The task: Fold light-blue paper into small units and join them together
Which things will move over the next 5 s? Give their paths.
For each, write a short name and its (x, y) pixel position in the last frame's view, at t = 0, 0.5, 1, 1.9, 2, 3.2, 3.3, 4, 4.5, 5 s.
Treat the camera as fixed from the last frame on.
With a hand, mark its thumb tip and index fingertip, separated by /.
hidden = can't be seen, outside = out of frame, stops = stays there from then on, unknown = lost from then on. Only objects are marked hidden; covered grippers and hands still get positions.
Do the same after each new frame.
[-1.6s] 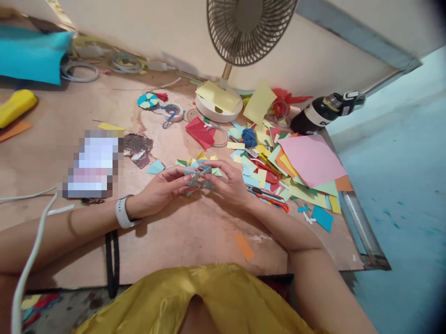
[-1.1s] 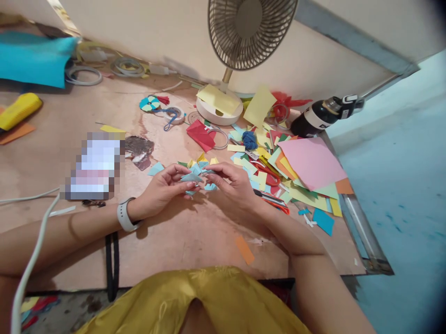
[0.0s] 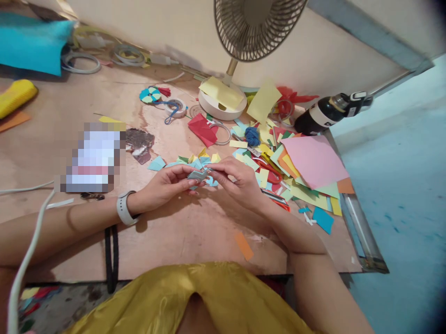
left hand: (199, 182)/(203, 176) (198, 177)/(197, 173) (199, 184)/(198, 177) (197, 184)/(198, 177) (197, 184)/(197, 178) (197, 184)/(195, 177) (197, 184)/(195, 176) (201, 186)/(204, 185) (201, 182)/(202, 188) (202, 186)/(202, 193)
right hand: (210, 173)/(203, 171) (210, 171)/(206, 168) (211, 175)/(205, 171) (213, 180)/(203, 176) (214, 181)/(203, 177) (213, 190)/(201, 187) (212, 191)/(200, 188) (206, 176)/(199, 175) stops

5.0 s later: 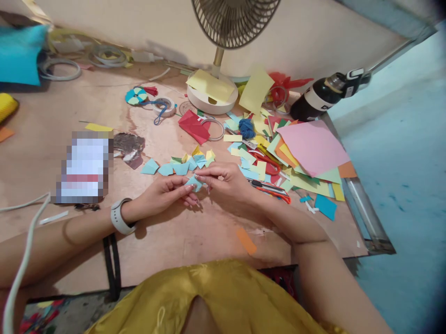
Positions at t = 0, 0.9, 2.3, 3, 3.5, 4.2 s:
light-blue joined paper assembly: (194, 183) (191, 186) (192, 180) (188, 168) (183, 176) (181, 177)
light-blue folded paper unit: hidden hidden hidden hidden (208, 170) (195, 172)
light-blue folded paper unit: hidden hidden hidden (208, 180) (206, 175) (200, 192)
left hand: (196, 187)/(198, 194) (196, 182)/(188, 198) (194, 175)/(192, 185) (189, 170)/(184, 168) (191, 177)/(189, 177) (189, 181)/(185, 180)
right hand: (198, 177)/(191, 178) (195, 179)/(190, 180) (195, 175)/(193, 173) (214, 154)/(208, 155) (211, 176)/(219, 180) (203, 184)/(192, 175)

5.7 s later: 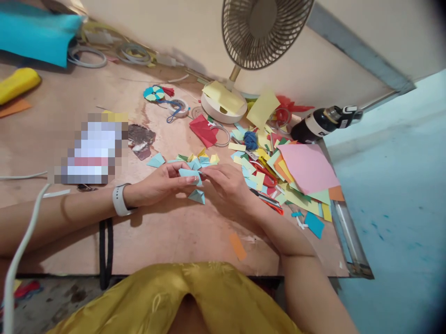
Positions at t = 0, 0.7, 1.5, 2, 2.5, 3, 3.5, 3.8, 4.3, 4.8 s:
light-blue folded paper unit: (200, 171) (201, 173) (210, 168) (209, 173) (206, 178) (205, 179) (202, 179) stops
left hand: (196, 179)/(191, 178) (197, 190)/(200, 186) (195, 173)/(197, 170) (195, 179)/(196, 174) (195, 182)/(194, 177) (195, 182)/(194, 176) (194, 182)/(195, 176) (194, 181)/(194, 175) stops
right hand: (207, 180)/(199, 174) (201, 178)/(199, 175) (212, 170)/(209, 169) (215, 177)/(211, 173) (212, 184)/(203, 179) (212, 184)/(204, 181) (208, 190)/(204, 184) stops

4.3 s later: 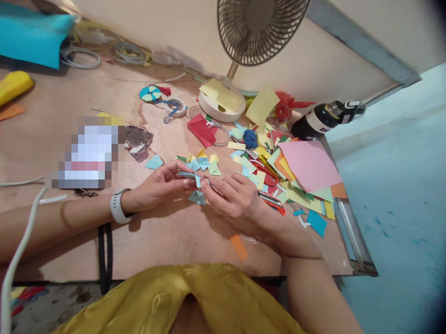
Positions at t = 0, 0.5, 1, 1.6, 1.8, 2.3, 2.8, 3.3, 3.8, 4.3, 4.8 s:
light-blue joined paper assembly: (190, 176) (189, 175) (190, 177) (195, 183) (194, 183) (189, 178) (182, 167) (187, 179) (190, 188) (188, 183) (190, 184)
light-blue folded paper unit: (198, 198) (198, 198) (198, 198) (198, 198) (198, 198) (198, 198) (203, 192) (197, 173) (202, 174) (197, 173) (202, 172)
left hand: (191, 183)/(191, 176) (192, 180)/(190, 175) (193, 183)/(192, 178) (198, 181)/(199, 186) (197, 179)/(197, 185) (196, 178)/(194, 183) (190, 167)/(187, 169) (189, 175)/(192, 176) (193, 186)/(192, 189) (193, 181)/(190, 185) (196, 185)/(193, 185)
right hand: (210, 191)/(201, 186) (207, 192)/(202, 184) (211, 185)/(203, 182) (202, 178)/(193, 177) (200, 180)/(193, 173) (201, 181)/(190, 168) (204, 182)/(201, 186) (204, 178)/(196, 174) (209, 176)/(202, 171) (206, 178)/(197, 175) (208, 171)/(201, 170)

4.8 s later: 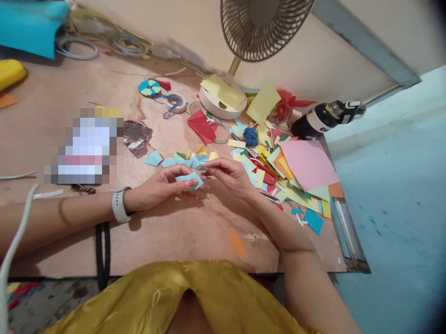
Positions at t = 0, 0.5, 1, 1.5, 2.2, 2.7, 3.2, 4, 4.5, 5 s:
light-blue folded paper unit: (202, 169) (207, 173) (205, 166) (210, 164) (201, 178) (202, 178) (202, 179) (196, 177) hidden hidden
right hand: (208, 169)/(201, 167) (207, 175)/(203, 168) (204, 174)/(198, 161) (217, 169)/(205, 161) (209, 187)/(200, 177) (210, 186)/(199, 178) (208, 186)/(198, 177) (206, 193)/(193, 184) (207, 186)/(196, 178) (208, 180)/(195, 170)

